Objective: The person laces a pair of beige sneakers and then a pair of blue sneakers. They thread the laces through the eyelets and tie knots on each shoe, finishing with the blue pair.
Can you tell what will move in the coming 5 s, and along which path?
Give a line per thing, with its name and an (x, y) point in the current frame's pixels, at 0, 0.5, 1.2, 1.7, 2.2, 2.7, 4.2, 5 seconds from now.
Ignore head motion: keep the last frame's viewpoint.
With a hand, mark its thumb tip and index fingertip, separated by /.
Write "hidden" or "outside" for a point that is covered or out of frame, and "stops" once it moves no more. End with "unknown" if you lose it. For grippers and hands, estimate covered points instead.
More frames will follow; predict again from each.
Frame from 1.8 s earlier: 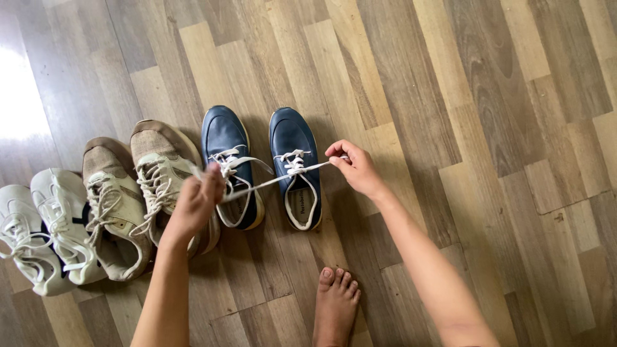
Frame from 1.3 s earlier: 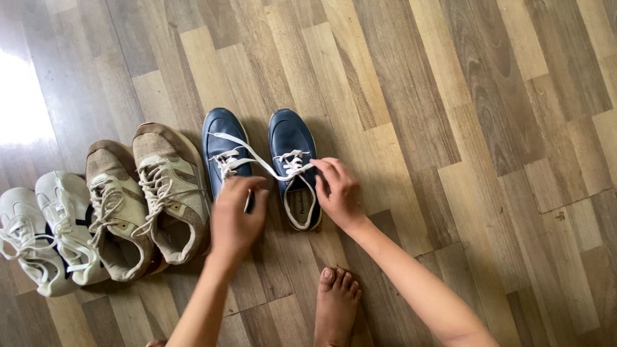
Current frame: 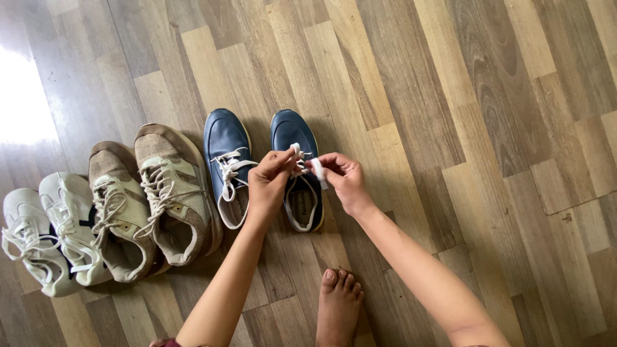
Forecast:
blue sneaker with white laces: (297, 171) (297, 171) (296, 170) (296, 171) (294, 169) (292, 169) (310, 156) (304, 162)
left hand: (293, 162)/(296, 148) (306, 164)/(291, 138) (296, 171)/(290, 169) (298, 166)/(314, 161) (285, 150)/(292, 162) (272, 149)/(267, 156) (292, 179)/(286, 160) (287, 167)/(295, 160)
right hand: (318, 166)/(314, 159) (310, 162)/(308, 159) (309, 167)/(306, 168) (314, 157)/(305, 161) (314, 173)/(309, 166) (319, 188)/(317, 184) (335, 170)/(327, 158) (323, 169)/(329, 155)

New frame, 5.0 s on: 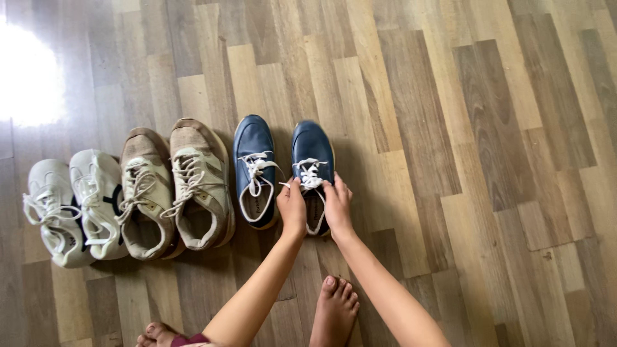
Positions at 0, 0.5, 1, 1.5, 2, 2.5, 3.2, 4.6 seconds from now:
blue sneaker with white laces: (312, 175) (313, 182) (305, 171) (322, 163) (328, 180) stops
blue sneaker with white laces: (255, 172) (254, 173) (259, 171) (278, 166) (288, 189) stops
beige and brown sneaker: (201, 183) (201, 183) (201, 183) (201, 183) (201, 183) (191, 185) (214, 166) (251, 172)
beige and brown sneaker: (148, 194) (148, 194) (148, 194) (148, 194) (148, 194) (150, 194) (168, 170) (206, 180)
left hand: (298, 176)/(305, 172) (265, 208)/(234, 193) (254, 211)/(245, 193) (276, 208)/(264, 186) (182, 217)/(160, 207) (134, 244)/(129, 243) (164, 239)/(142, 217) outside
right hand: (330, 183)/(336, 172) (330, 196)/(339, 183) (330, 194)/(326, 175) (343, 191)/(344, 168) (270, 194)/(274, 168) (191, 231)/(223, 175) (246, 211)/(235, 168) (215, 251)/(200, 196)

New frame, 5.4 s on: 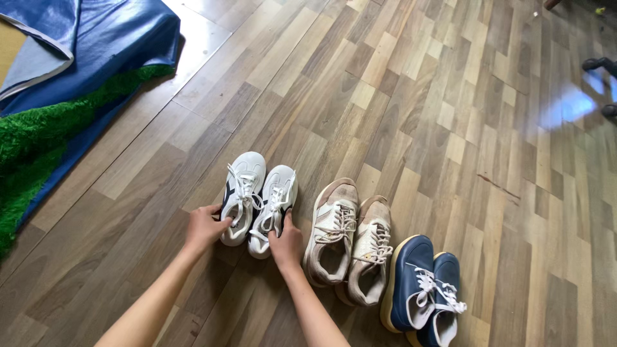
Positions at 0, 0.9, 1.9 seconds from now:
white sneaker with black stripes: (274, 210) (270, 202) (296, 242)
white sneaker with black stripes: (241, 198) (237, 188) (263, 230)
left hand: (229, 218)/(224, 205) (222, 209)/(220, 195) (291, 277)/(261, 136)
right hand: (274, 229)/(290, 208) (275, 224)/(289, 201) (371, 239)/(348, 203)

